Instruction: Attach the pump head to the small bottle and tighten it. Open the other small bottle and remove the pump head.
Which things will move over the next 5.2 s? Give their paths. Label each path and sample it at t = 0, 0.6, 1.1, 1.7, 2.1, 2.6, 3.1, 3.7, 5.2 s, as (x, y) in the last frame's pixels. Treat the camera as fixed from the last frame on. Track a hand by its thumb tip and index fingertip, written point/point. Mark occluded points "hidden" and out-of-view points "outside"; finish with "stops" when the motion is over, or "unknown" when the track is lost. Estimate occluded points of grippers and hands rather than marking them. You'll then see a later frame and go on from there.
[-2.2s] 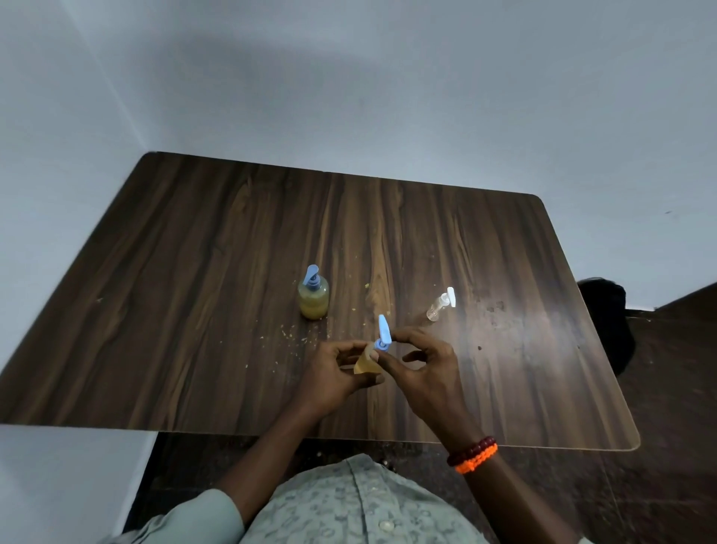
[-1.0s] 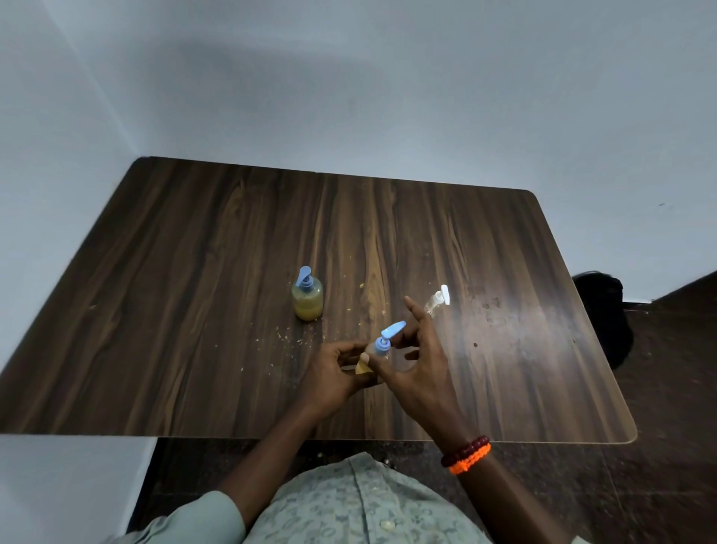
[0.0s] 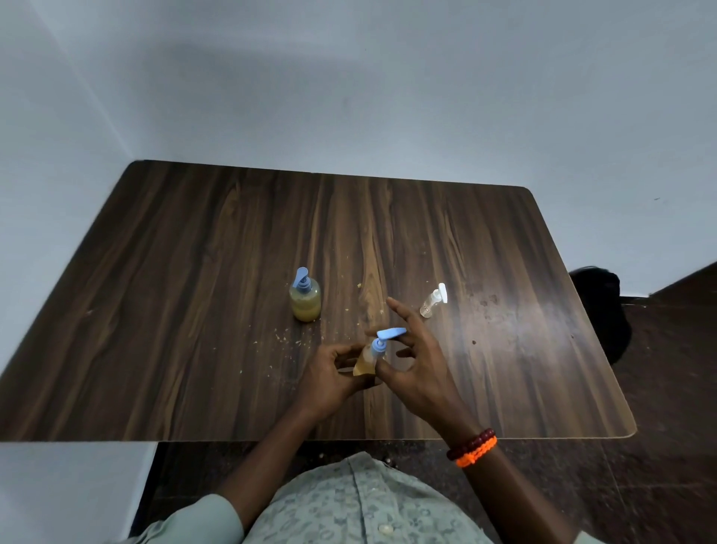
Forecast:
small bottle of yellow liquid: (365, 362) (367, 359) (366, 360) (370, 361) (366, 355) (370, 319) (363, 301) stops
small blue pump head: (385, 338) (386, 343) (390, 334) (390, 339) (383, 336) (386, 296) (371, 286) stops
small clear bottle: (428, 307) (428, 307) (428, 307) (428, 307) (428, 307) (428, 307) (428, 307) (428, 307) (426, 345)
white pump head with tube: (440, 294) (440, 294) (440, 294) (440, 294) (440, 294) (440, 294) (440, 294) (440, 294) (435, 309)
left hand: (377, 377)/(373, 346) (379, 377)/(376, 344) (382, 375)/(379, 343) (385, 374)/(383, 341) (382, 367)/(378, 333) (383, 318)/(379, 300) (367, 300)/(371, 297) (367, 309)/(365, 297) (434, 317)/(441, 316)
right hand: (375, 357)/(386, 306) (367, 362)/(405, 295) (373, 350)/(406, 296) (371, 352)/(401, 300) (374, 346)/(395, 316) (378, 304)/(395, 287) (371, 296)/(374, 286) (373, 299)/(379, 286) (422, 332)/(417, 325)

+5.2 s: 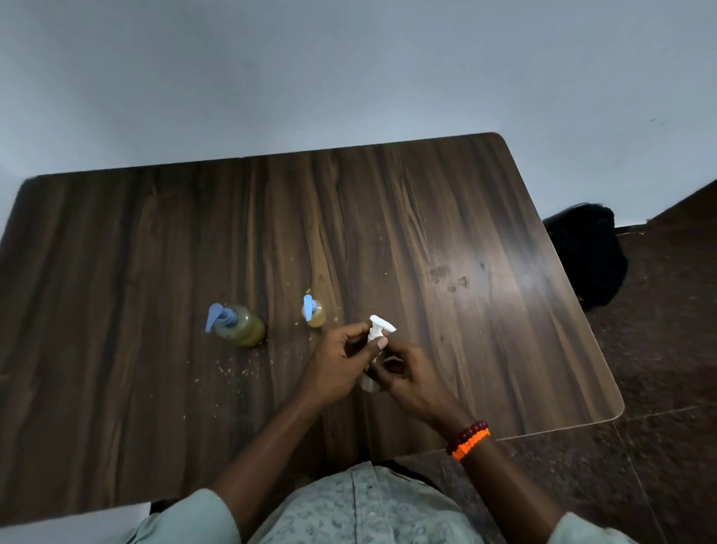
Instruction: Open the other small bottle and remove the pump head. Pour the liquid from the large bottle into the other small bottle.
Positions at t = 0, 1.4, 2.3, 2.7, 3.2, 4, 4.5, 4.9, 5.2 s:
small clear bottle: (373, 372) (326, 455) (327, 433) (341, 431) (351, 430) (337, 422) (326, 416) (326, 414) (319, 415)
white pump head with tube: (379, 329) (318, 400) (281, 370) (285, 392) (314, 397) stops
large bottle with blue pump: (239, 325) (239, 325) (239, 325) (239, 325) (239, 325) (239, 325) (239, 324) (240, 345) (247, 345)
left hand: (377, 341)/(385, 338) (325, 417)/(329, 383) (293, 366)/(285, 356) (294, 379)/(287, 376) (319, 395)/(310, 389) (224, 350)/(203, 298) (250, 344)/(234, 301) (260, 362)/(231, 335) (264, 369)/(238, 330)
right hand: (365, 361)/(360, 351) (314, 436)/(317, 432) (306, 440)/(319, 437) (325, 435)/(341, 437) (332, 432)/(341, 429) (319, 423)/(328, 422) (311, 419)/(319, 422) (311, 418)/(317, 419) (305, 419)/(308, 420)

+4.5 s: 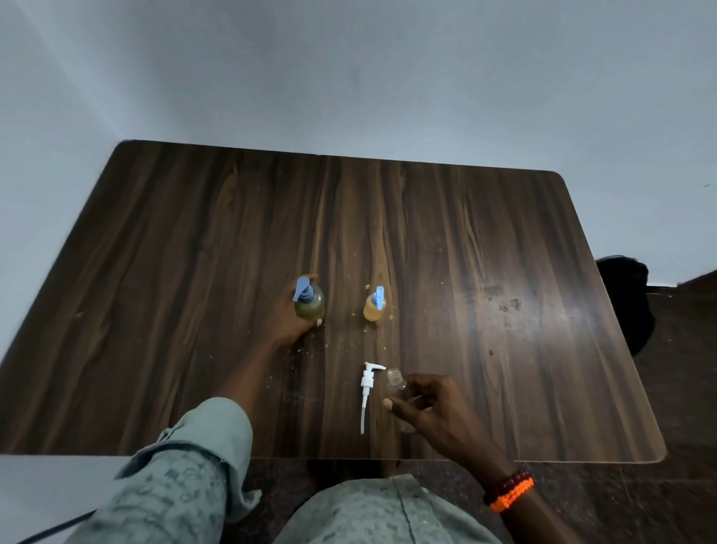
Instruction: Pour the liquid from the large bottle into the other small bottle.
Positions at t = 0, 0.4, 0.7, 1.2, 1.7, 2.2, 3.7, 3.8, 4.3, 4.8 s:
small clear bottle: (400, 396) (402, 393) (399, 392) (405, 376) (415, 391) (411, 407) (412, 390) (410, 389) (407, 393) (414, 392)
large bottle with blue pump: (308, 302) (307, 322) (311, 324) (310, 337) (368, 474) (356, 475) (354, 395) stops
left hand: (321, 321)/(310, 279) (329, 340)/(303, 310) (328, 348)/(307, 308) (344, 355)/(326, 313) (359, 404)/(395, 439) (383, 391)/(385, 438) (407, 373)/(362, 404) (406, 371)/(361, 404) (401, 368)/(356, 399) (408, 367)/(351, 404)
right hand: (385, 397)/(390, 401) (388, 394)/(390, 398) (385, 393)/(388, 395) (392, 379)/(394, 376) (404, 396)/(402, 386) (399, 412)/(399, 399) (400, 402)/(403, 367) (398, 401)/(401, 366) (395, 401)/(397, 367) (397, 402)/(403, 366)

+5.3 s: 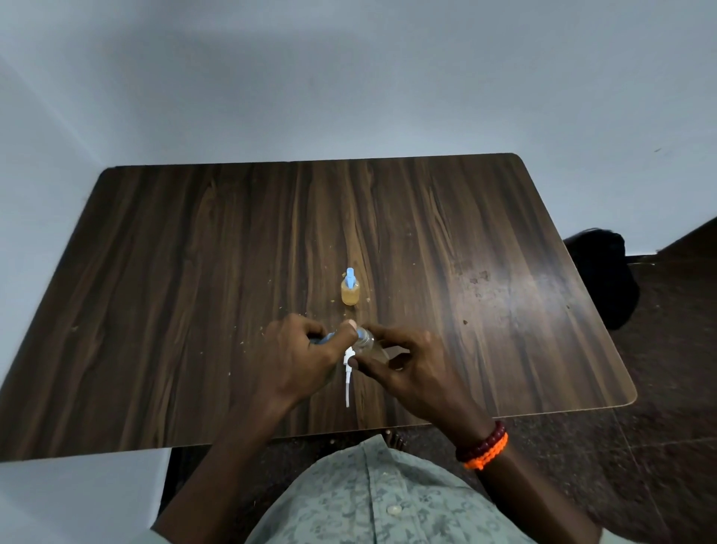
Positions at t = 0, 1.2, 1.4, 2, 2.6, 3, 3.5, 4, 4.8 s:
small clear bottle: (370, 347) (369, 337) (368, 343) (365, 334) (365, 332) (364, 336) stops
large bottle with blue pump: (316, 345) (313, 342) (311, 377) (311, 368) (310, 369) (307, 376) (308, 375) (306, 378) (306, 381)
right hand: (358, 355)/(359, 323) (359, 346)/(360, 313) (357, 351)/(357, 315) (353, 344)/(352, 311) (353, 342)/(353, 309) (351, 346)/(352, 314) (351, 346)/(351, 312) (350, 349)/(350, 318) (350, 348)/(348, 318)

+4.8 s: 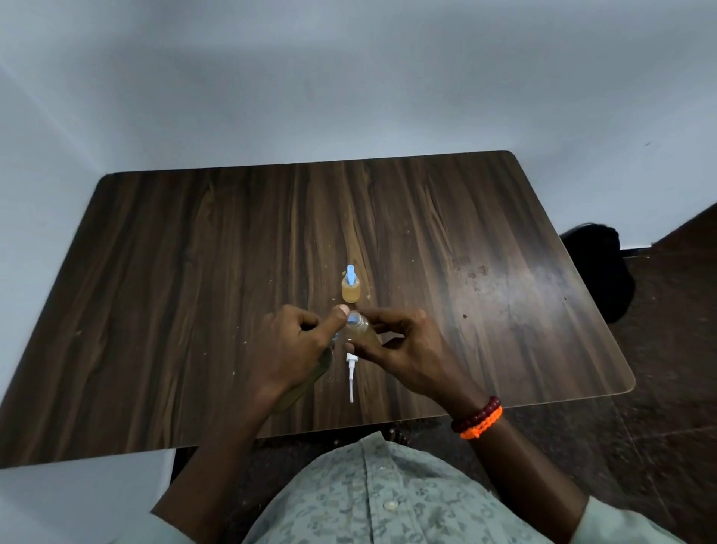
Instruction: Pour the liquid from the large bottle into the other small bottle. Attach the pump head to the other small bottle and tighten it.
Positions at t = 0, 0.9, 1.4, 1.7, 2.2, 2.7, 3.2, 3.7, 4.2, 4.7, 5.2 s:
small clear bottle: (363, 332) (365, 333) (363, 332) (361, 330) (357, 331) (357, 327) (353, 315) (363, 302) (367, 297) (366, 292) (380, 301)
large bottle with blue pump: (311, 372) (310, 386) (306, 383) (304, 376) (300, 368) (293, 361) (279, 308) (276, 275) (282, 262) (279, 263) (293, 268)
left hand: (347, 308)/(330, 347) (350, 310)/(330, 353) (346, 309)/(327, 350) (347, 305)/(327, 348) (338, 304)/(326, 346) (340, 392)/(349, 331) (331, 357)/(330, 314) (305, 323)/(308, 287) (292, 306)/(308, 277) (284, 305)/(297, 264) (341, 344)/(324, 356)
right hand: (354, 340)/(351, 311) (352, 344)/(351, 313) (351, 344)/(349, 314) (353, 340)/(350, 311) (348, 340)/(346, 311) (347, 336)/(345, 307) (344, 324)/(343, 296) (352, 314)/(355, 293) (355, 306)/(361, 288) (356, 303)/(359, 285) (370, 313)/(373, 293)

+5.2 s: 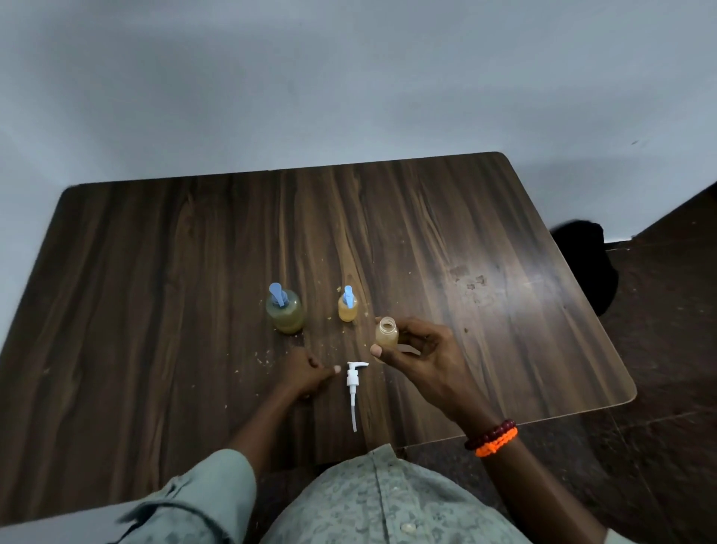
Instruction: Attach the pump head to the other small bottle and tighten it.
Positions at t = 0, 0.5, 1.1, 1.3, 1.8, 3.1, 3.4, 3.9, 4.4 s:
small clear bottle: (387, 334) (405, 341) (396, 344) (393, 345) (389, 346) (387, 331) (380, 332) (378, 330) (385, 329)
white pump head with tube: (353, 382) (354, 385) (353, 288) (373, 295) (388, 311) (372, 297) (369, 300) stops
left hand: (341, 369)/(324, 384) (365, 383)/(354, 384) (365, 292)/(355, 278) (383, 302)/(372, 288) (392, 325)/(384, 297) (379, 327)/(364, 268) (400, 325)/(355, 267) (397, 326)/(354, 270) (384, 325)/(365, 283)
right hand: (377, 348)/(378, 324) (397, 357)/(397, 330) (388, 357)/(386, 332) (384, 358)/(383, 334) (379, 353)/(376, 331) (382, 338)/(373, 311) (379, 338)/(370, 309) (376, 331)/(367, 305) (377, 339)/(368, 310)

